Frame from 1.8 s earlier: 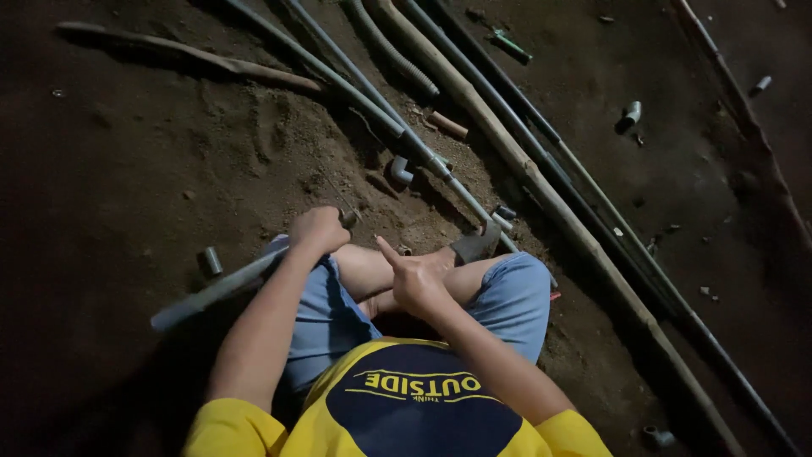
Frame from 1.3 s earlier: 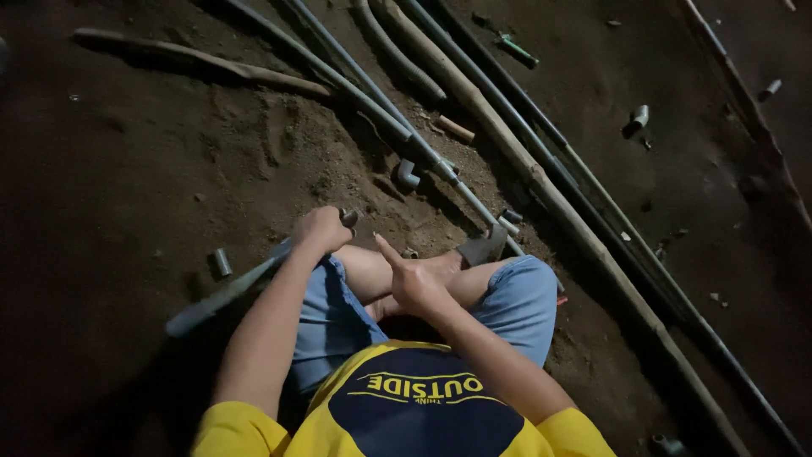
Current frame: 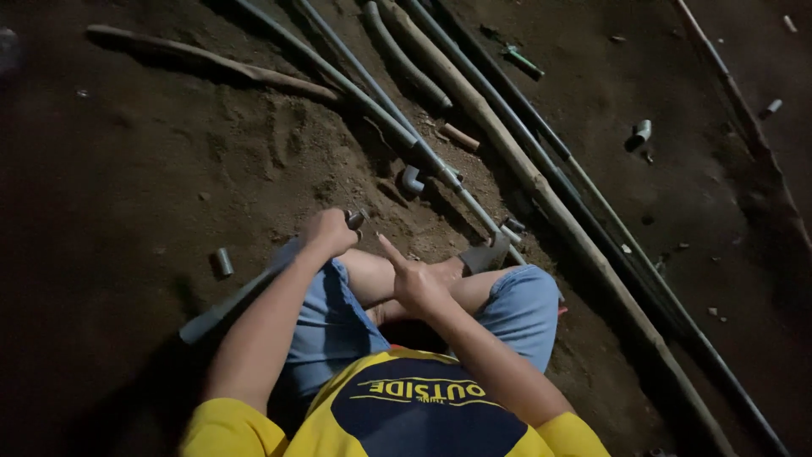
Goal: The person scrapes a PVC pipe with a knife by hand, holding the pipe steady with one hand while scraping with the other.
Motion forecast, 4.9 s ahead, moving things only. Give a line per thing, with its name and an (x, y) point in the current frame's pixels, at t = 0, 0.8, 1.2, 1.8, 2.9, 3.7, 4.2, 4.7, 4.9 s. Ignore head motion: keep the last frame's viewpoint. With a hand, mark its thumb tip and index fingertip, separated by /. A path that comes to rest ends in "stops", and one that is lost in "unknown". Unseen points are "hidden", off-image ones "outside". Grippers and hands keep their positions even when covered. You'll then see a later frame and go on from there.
short gray PVC pipe: (266, 278) (254, 280) (259, 274) (254, 275) (246, 284) (248, 283) (243, 284) (258, 285) (260, 278)
thin knife blade: (367, 218) (372, 235) (362, 222) (358, 222) (360, 236) (354, 232) (357, 233) (366, 235) (364, 216)
left hand: (345, 234)/(342, 233) (328, 229)/(327, 231) (328, 225)/(328, 230) (337, 240)/(331, 243) (318, 228)/(317, 234) (317, 233)/(315, 237) (324, 229)/(319, 228) (335, 236)/(331, 237) (344, 240)/(337, 239)
right hand: (403, 273)/(380, 234) (421, 295)/(399, 262) (409, 293)/(371, 256) (394, 277)/(371, 244) (403, 292)/(383, 258) (395, 294)/(377, 251) (398, 286)/(378, 249) (403, 294)/(389, 257) (401, 273)/(386, 236)

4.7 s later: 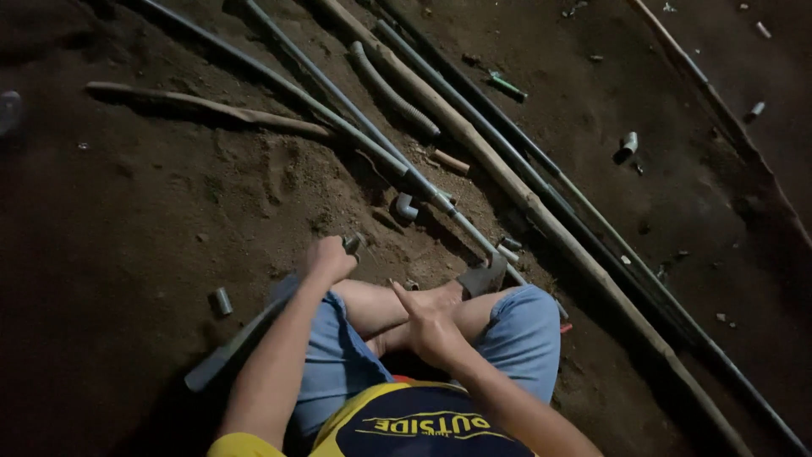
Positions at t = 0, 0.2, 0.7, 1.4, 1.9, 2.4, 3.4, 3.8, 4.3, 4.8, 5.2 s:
short gray PVC pipe: (270, 312) (272, 305) (270, 307) (269, 303) (254, 312) (256, 310) (263, 310) (281, 304) (289, 296) (277, 299) (265, 309)
thin knife blade: (373, 259) (370, 240) (366, 246) (373, 248) (356, 252) (363, 256) (369, 258) (379, 254) (386, 244) (379, 256) (370, 259)
left hand: (344, 261)/(340, 262) (352, 265)/(346, 264) (338, 253)/(335, 255) (346, 264)/(342, 265) (332, 262)/(330, 261) (325, 256)/(322, 257) (331, 257)/(330, 258) (350, 255)/(348, 252) (351, 245)/(351, 248) (343, 249)/(343, 246) (342, 254)/(335, 252)
right hand: (412, 316)/(396, 280) (409, 295)/(393, 258) (410, 302)/(388, 263) (420, 297)/(385, 263) (397, 302)/(377, 268) (423, 312)/(381, 291) (411, 309)/(391, 272) (426, 301)/(401, 269) (427, 299)/(411, 266) (424, 322)/(410, 283) (420, 324)/(401, 286)

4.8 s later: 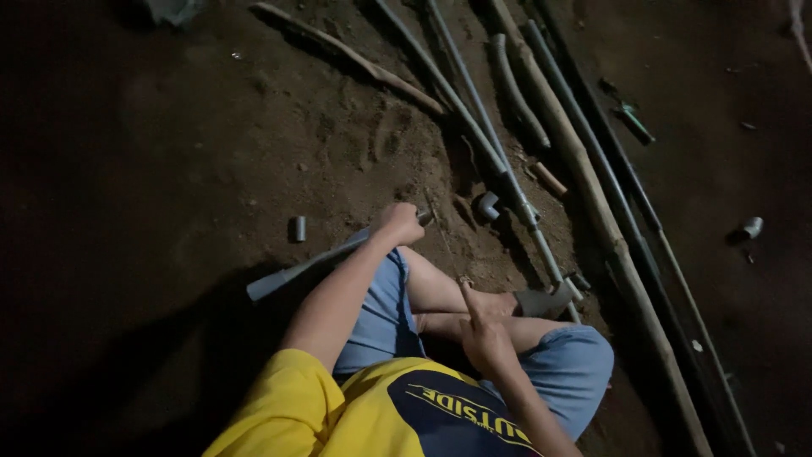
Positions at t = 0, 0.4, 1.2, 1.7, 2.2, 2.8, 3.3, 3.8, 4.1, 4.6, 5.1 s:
short gray PVC pipe: (336, 254) (320, 260) (319, 254) (319, 258) (317, 260) (310, 265) (322, 265) (314, 264) (313, 260) (314, 259) (320, 259)
thin knife blade: (447, 249) (440, 249) (443, 250) (438, 245) (432, 242) (426, 251) (428, 244) (422, 242) (431, 247) stops
left hand: (412, 230)/(411, 228) (405, 236)/(398, 231) (404, 234)/(398, 230) (397, 229)/(394, 230) (389, 229)/(387, 232) (388, 245)/(385, 243) (401, 248)/(396, 245) (394, 245)/(388, 239) (394, 243)/(388, 239) (392, 233)/(391, 237) (401, 243)/(395, 242)
right hand: (469, 326)/(467, 285) (466, 328)/(461, 284) (473, 331)/(468, 292) (465, 312)/(452, 274) (461, 309)/(452, 263) (452, 308)/(443, 269) (447, 305)/(443, 264) (439, 296)/(434, 263) (456, 308)/(450, 269) stops

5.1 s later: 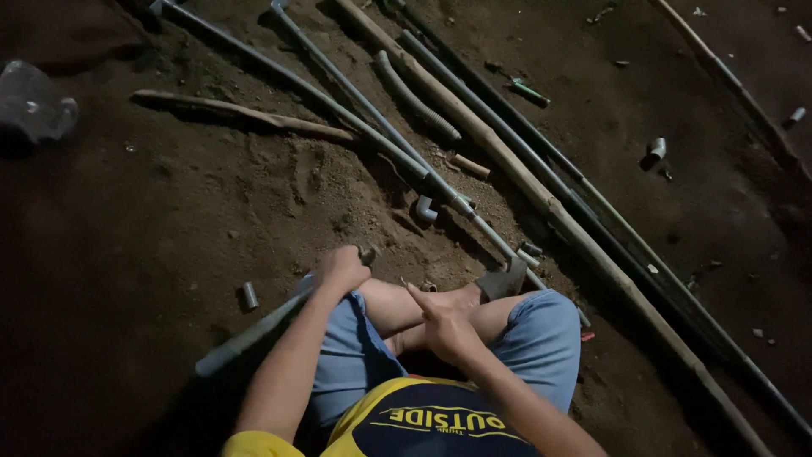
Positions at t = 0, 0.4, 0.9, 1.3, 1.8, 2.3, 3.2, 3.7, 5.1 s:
short gray PVC pipe: (283, 312) (286, 316) (289, 313) (287, 315) (282, 313) (299, 301) (288, 310) (294, 314) (370, 213)
thin knife blade: (384, 261) (387, 263) (390, 263) (387, 262) (385, 259) (399, 262) (384, 264) (393, 278) (447, 264)
left hand: (356, 271)/(353, 272) (354, 265)/(352, 266) (356, 259)/(357, 263) (349, 258)/(349, 264) (346, 260)/(345, 264) (362, 253)/(361, 256) (350, 264)/(349, 266) (366, 272)/(361, 271) (372, 228)/(360, 213)
right hand: (425, 314)/(411, 280) (431, 317)/(413, 286) (431, 314)/(416, 282) (429, 313)/(414, 284) (433, 311)/(414, 278) (440, 312)/(427, 282) (406, 294)/(399, 302) (412, 303)/(406, 313) (466, 324)/(453, 328)

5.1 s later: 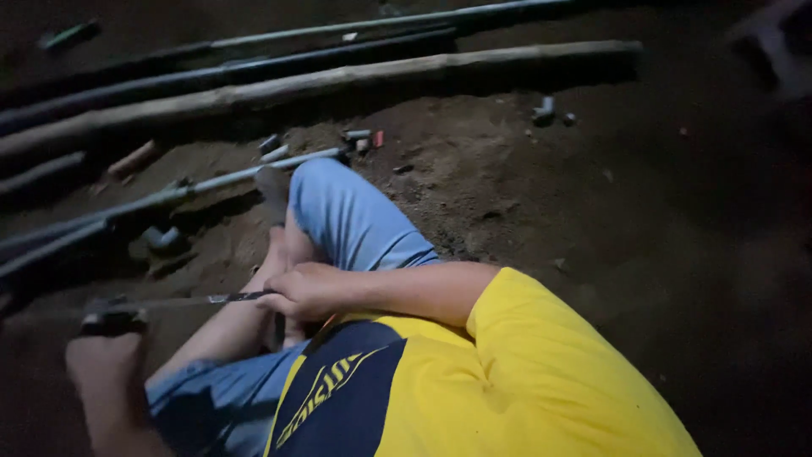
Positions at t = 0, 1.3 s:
short gray PVC pipe: (114, 322) (131, 443)
thin knife blade: (178, 302) (197, 320)
left hand: (139, 325)/(111, 334) (154, 340)/(137, 345)

